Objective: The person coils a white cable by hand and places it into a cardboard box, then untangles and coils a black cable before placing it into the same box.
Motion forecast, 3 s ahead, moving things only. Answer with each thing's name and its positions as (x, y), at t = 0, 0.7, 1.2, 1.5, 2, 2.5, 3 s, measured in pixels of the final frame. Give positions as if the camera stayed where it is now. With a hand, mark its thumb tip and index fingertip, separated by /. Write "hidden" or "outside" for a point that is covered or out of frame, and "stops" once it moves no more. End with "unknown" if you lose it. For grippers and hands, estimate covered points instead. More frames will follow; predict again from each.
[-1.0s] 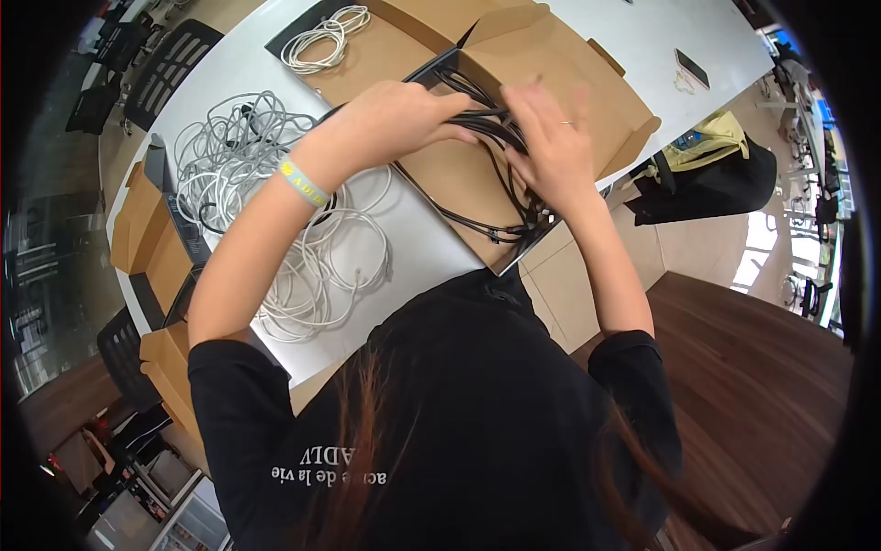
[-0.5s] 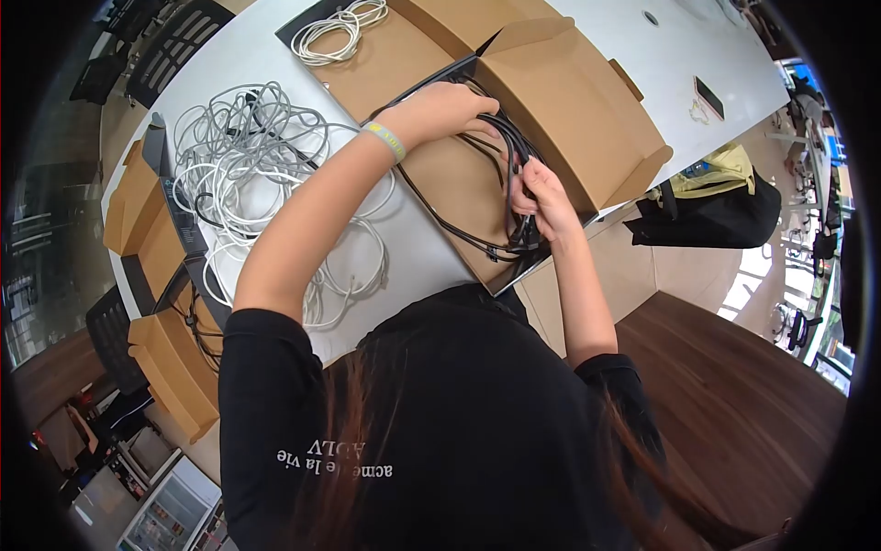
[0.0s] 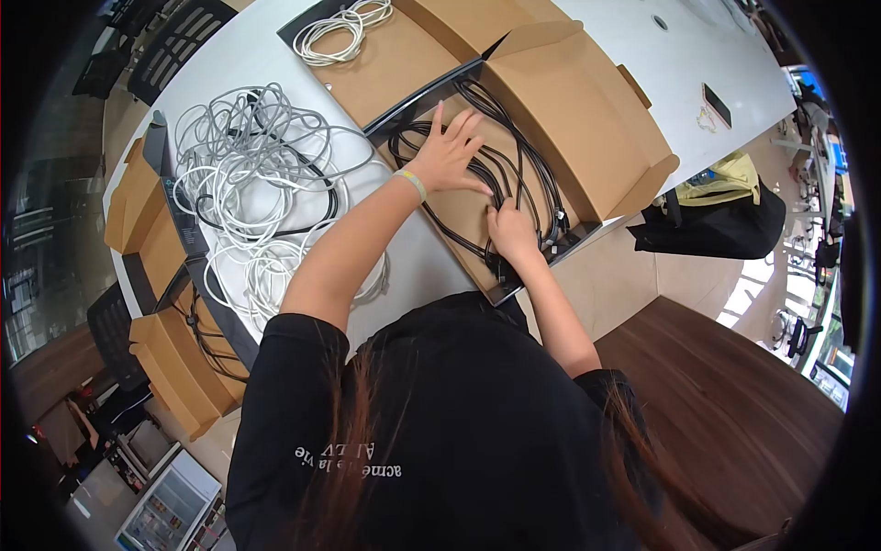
coiled black cable: (464, 193) (457, 191) (450, 191) (452, 192) (457, 194) (447, 201) (430, 199)
left hand: (488, 184)/(479, 138) (468, 175)/(439, 133) (471, 171)/(421, 129) (469, 171)/(421, 132) unknown
right hand: (491, 209)/(506, 213) (468, 222)/(483, 177) (456, 232)/(466, 180) (455, 236)/(466, 181) (468, 191)/(486, 152) (452, 199)/(458, 202) (418, 263)/(425, 261)

